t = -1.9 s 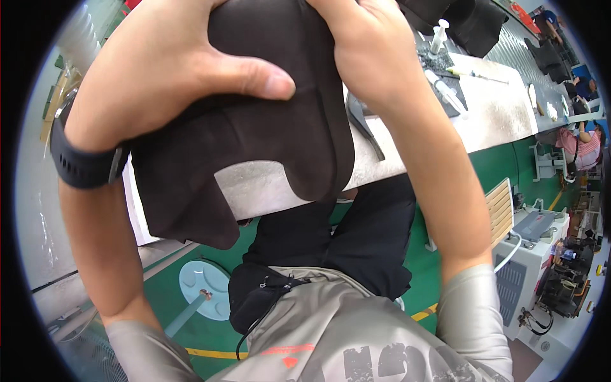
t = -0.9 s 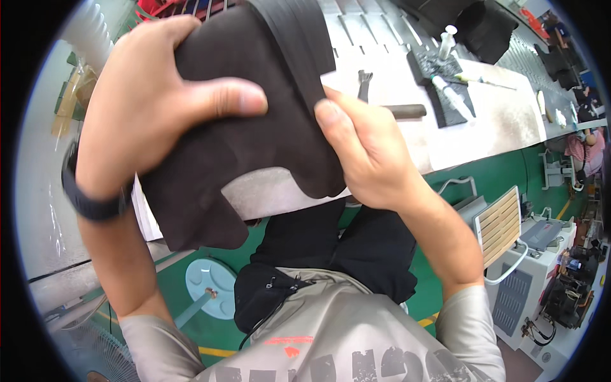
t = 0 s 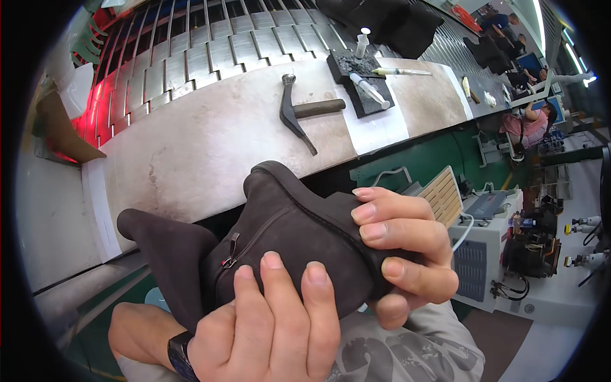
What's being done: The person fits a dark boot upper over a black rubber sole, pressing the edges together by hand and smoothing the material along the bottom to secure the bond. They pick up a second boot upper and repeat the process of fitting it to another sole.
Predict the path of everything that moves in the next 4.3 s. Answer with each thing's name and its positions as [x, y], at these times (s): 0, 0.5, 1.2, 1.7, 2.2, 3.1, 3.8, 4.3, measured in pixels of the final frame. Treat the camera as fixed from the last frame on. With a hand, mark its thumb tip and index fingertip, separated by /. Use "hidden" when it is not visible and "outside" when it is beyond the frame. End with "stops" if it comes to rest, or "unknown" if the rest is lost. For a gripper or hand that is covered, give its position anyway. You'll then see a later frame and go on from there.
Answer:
dark suede zip boot with black sole: [272, 244] [284, 243] [316, 252] [183, 175] [189, 183] [190, 183] [203, 181] [204, 184]
left hand: [310, 291]/[309, 261] [327, 285]/[339, 264] [359, 288]/[357, 265] [168, 224]/[178, 205] [243, 251]/[185, 202] [224, 249]/[201, 210] [245, 261]/[201, 217] [248, 268]/[204, 220]
right hand: [373, 302]/[393, 263] [417, 274]/[395, 203] [395, 258]/[391, 183] [233, 265]/[242, 196] [241, 210]/[212, 200] [242, 219]/[216, 208] [254, 185]/[228, 163] [256, 190]/[240, 166]

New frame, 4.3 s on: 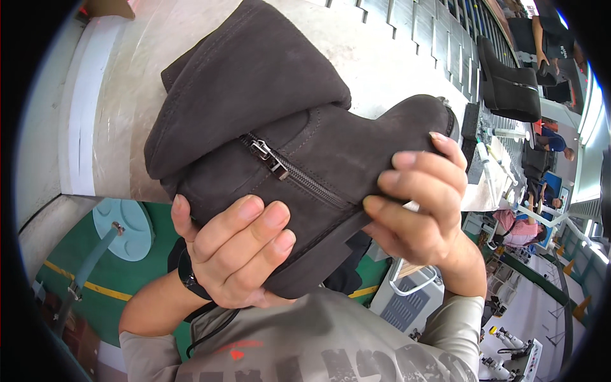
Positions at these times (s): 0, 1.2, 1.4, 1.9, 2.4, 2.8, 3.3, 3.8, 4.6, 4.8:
dark suede zip boot with black sole: [291, 162] [490, 209] [498, 212] [480, 216] [363, 197] [347, 190] [362, 196] [360, 195] [360, 184] [359, 182]
left hand: [303, 298]/[283, 236] [454, 265]/[507, 235] [463, 265]/[513, 239] [480, 263]/[485, 250] [325, 264]/[353, 257] [330, 232]/[404, 130] [337, 237]/[410, 133] [365, 237]/[407, 125] [378, 236]/[395, 126] [380, 231]/[391, 129]
right hand: [362, 219]/[381, 195] [524, 283]/[502, 184] [520, 275]/[500, 186] [494, 247]/[483, 203] [363, 271]/[415, 226] [387, 225]/[386, 217] [403, 220]/[418, 208] [401, 208]/[404, 205] [411, 201]/[439, 196] [410, 205]/[433, 199]

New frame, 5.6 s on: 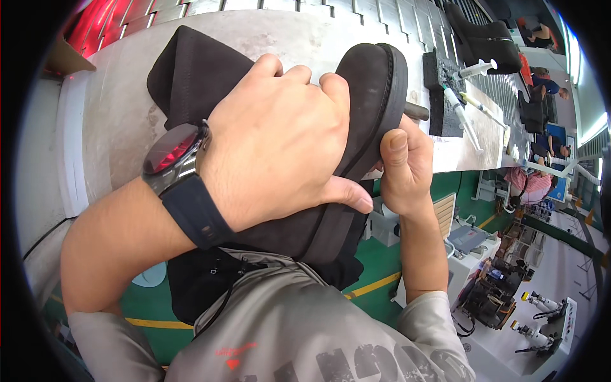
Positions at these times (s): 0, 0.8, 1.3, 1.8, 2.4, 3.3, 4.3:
dark suede zip boot with black sole: [291, 158] [297, 142] [280, 159] [285, 138] [352, 141] [305, 213] [271, 194]
left hand: [348, 199]/[305, 114] [338, 184]/[312, 99] [345, 136]/[321, 84] [331, 135]/[330, 49] [409, 211]/[500, 76] [392, 218]/[452, 191] [319, 241]/[342, 228]
right hand: [391, 128]/[353, 113] [481, 23]/[364, 9] [414, 23]/[398, 26] [361, 151]/[373, 145] unknown

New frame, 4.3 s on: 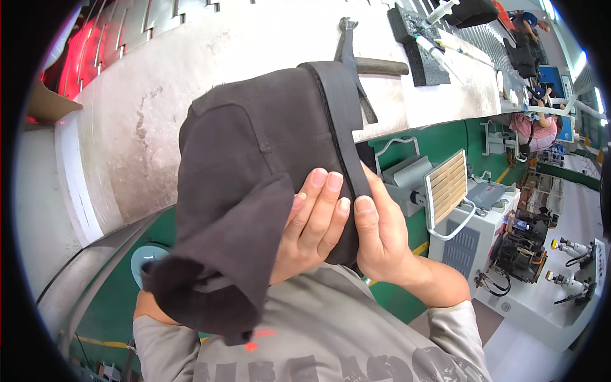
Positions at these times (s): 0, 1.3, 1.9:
dark suede zip boot with black sole: [263, 172] [260, 156] [232, 118]
left hand: [323, 211]/[341, 190] [302, 236]/[283, 188] [270, 254]/[227, 128]
right hand: [362, 194]/[349, 150] [343, 36]/[351, 29] unknown

